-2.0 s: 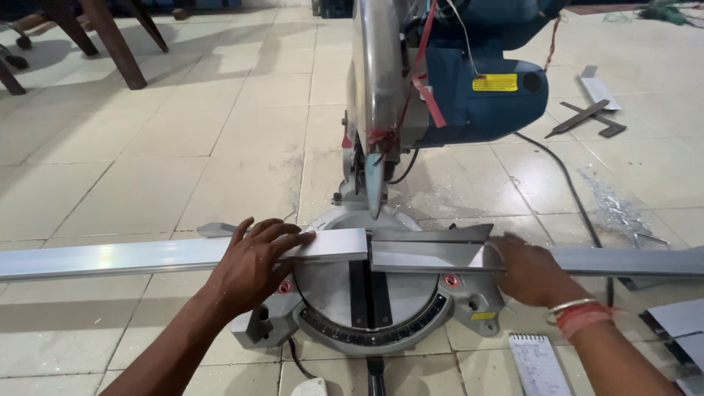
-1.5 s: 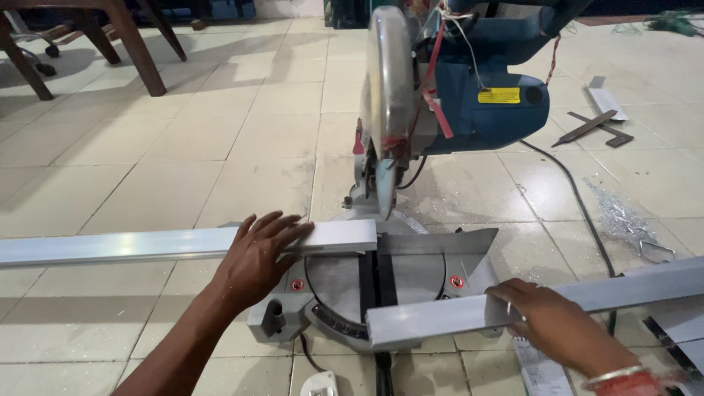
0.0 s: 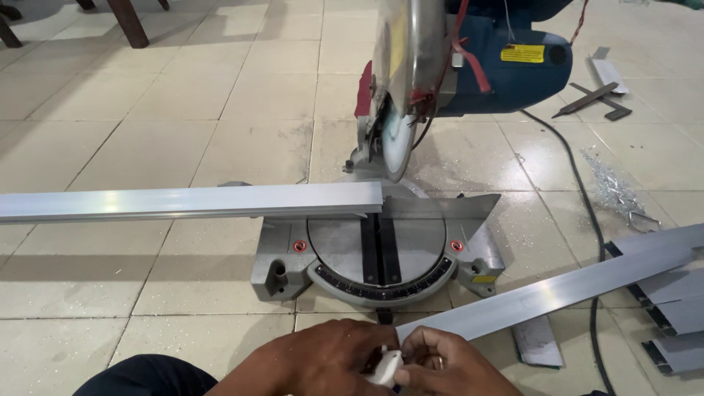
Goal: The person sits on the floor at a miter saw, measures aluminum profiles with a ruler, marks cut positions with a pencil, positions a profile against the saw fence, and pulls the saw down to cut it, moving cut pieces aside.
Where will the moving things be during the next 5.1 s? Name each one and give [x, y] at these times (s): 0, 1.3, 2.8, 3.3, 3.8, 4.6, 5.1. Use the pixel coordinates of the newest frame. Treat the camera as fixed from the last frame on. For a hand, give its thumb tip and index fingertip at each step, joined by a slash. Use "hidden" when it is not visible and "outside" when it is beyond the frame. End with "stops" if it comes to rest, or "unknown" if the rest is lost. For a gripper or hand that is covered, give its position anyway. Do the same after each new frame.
short aluminum profile: [556, 290] [556, 290] [525, 299] [520, 301] [504, 294] [473, 293] [468, 295]
white and blue tape measure: [385, 369] [364, 368] [352, 377] [348, 378] [342, 382] [310, 393] [310, 395]
left hand: [389, 393]/[392, 358] [359, 366]/[340, 383] [384, 359]/[362, 367] [380, 359]/[357, 367] [377, 356]/[358, 368] [320, 370]/[337, 380] [320, 370]/[337, 380]
right hand: [403, 368]/[409, 358] [598, 276]/[595, 283] [587, 283]/[588, 295] [573, 287]/[593, 301] [446, 362]/[424, 315] [444, 353]/[430, 315] [445, 352]/[428, 314]

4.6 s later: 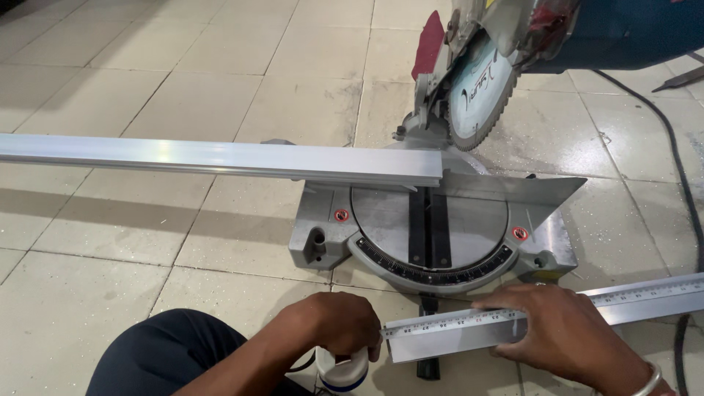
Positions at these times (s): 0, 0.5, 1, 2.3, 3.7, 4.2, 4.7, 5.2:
short aluminum profile: [588, 308] [589, 308] [588, 309] [641, 317] outside outside outside outside
white and blue tape measure: [342, 369] [342, 372] [344, 374] [340, 338] [331, 320] [333, 322] [391, 296] [393, 301]
left hand: [354, 347]/[371, 359] [355, 347]/[371, 360] [359, 345]/[373, 360] [403, 325]/[376, 351] [386, 290]/[356, 317] [387, 297]/[356, 320] [389, 299]/[354, 309] [387, 310]/[358, 311]
right hand: [498, 353]/[483, 309] [498, 352]/[481, 306] [497, 355]/[481, 308] [525, 354]/[519, 326] [594, 321]/[591, 303] outside outside outside

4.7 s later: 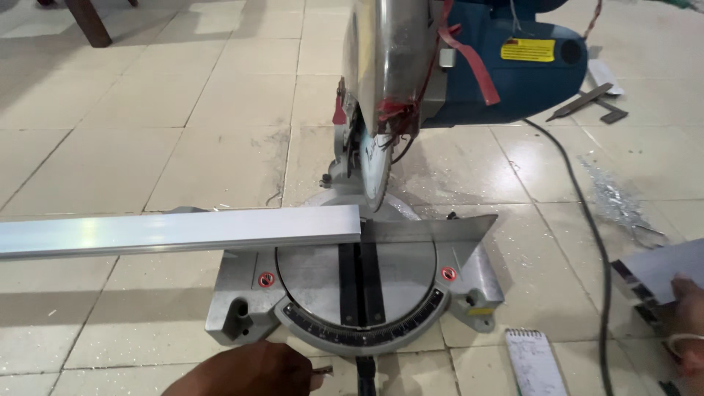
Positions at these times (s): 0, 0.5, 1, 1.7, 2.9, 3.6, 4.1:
short aluminum profile: [665, 267] [671, 279] hidden hidden outside stops
long aluminum profile: [179, 231] [179, 231] [179, 231] [13, 244] [353, 257] stops
white and blue tape measure: [319, 373] [324, 375] [294, 374] [246, 374] hidden [254, 356] [219, 330]
left hand: [315, 379]/outside [318, 389]/[287, 394] [324, 391]/[307, 392] [288, 330]/[275, 329] outside/[352, 319] [297, 326]/[290, 335] [264, 304]/[252, 329]
right hand: [646, 279]/[660, 294] [616, 287]/[656, 304] [582, 277]/[599, 264] [248, 254]/[253, 202] [356, 384]/[350, 357] [593, 255]/[581, 262] [573, 261]/[572, 272]

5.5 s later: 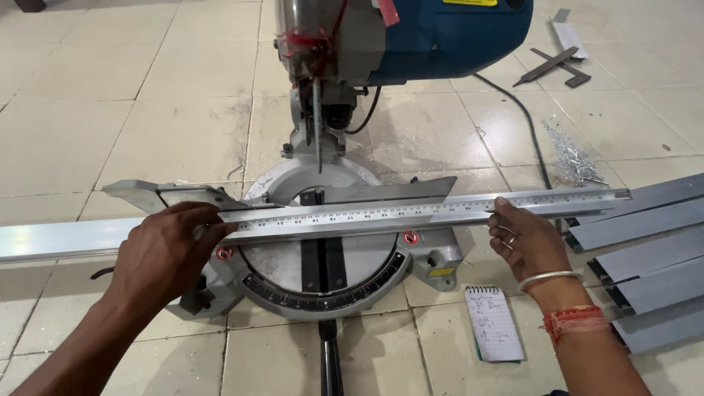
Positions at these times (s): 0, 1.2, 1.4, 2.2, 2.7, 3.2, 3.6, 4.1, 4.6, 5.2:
right hand: [499, 203]/[500, 213] [489, 260]/[496, 276] [499, 289]/[500, 287] [495, 344]/[518, 342] [502, 348]/[521, 344] [502, 346]/[519, 344] [505, 337]/[527, 334] [496, 332]/[522, 333] [497, 332]/[521, 332] [506, 334]/[520, 331]

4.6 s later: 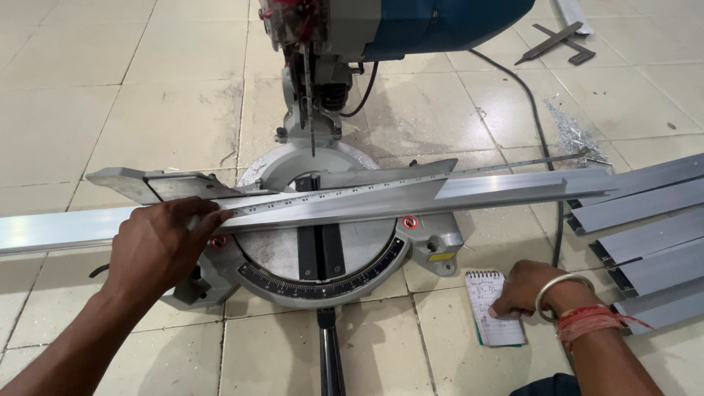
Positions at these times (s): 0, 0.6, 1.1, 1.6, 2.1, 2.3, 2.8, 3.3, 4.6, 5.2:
right hand: [498, 316]/[522, 315] [507, 318]/[521, 315] [507, 317]/[521, 314] [504, 316]/[521, 314] [501, 314]/[523, 313] [501, 312]/[523, 312] [498, 310]/[519, 309] [494, 308]/[517, 309] [501, 282]/[525, 298] [496, 287]/[520, 300]

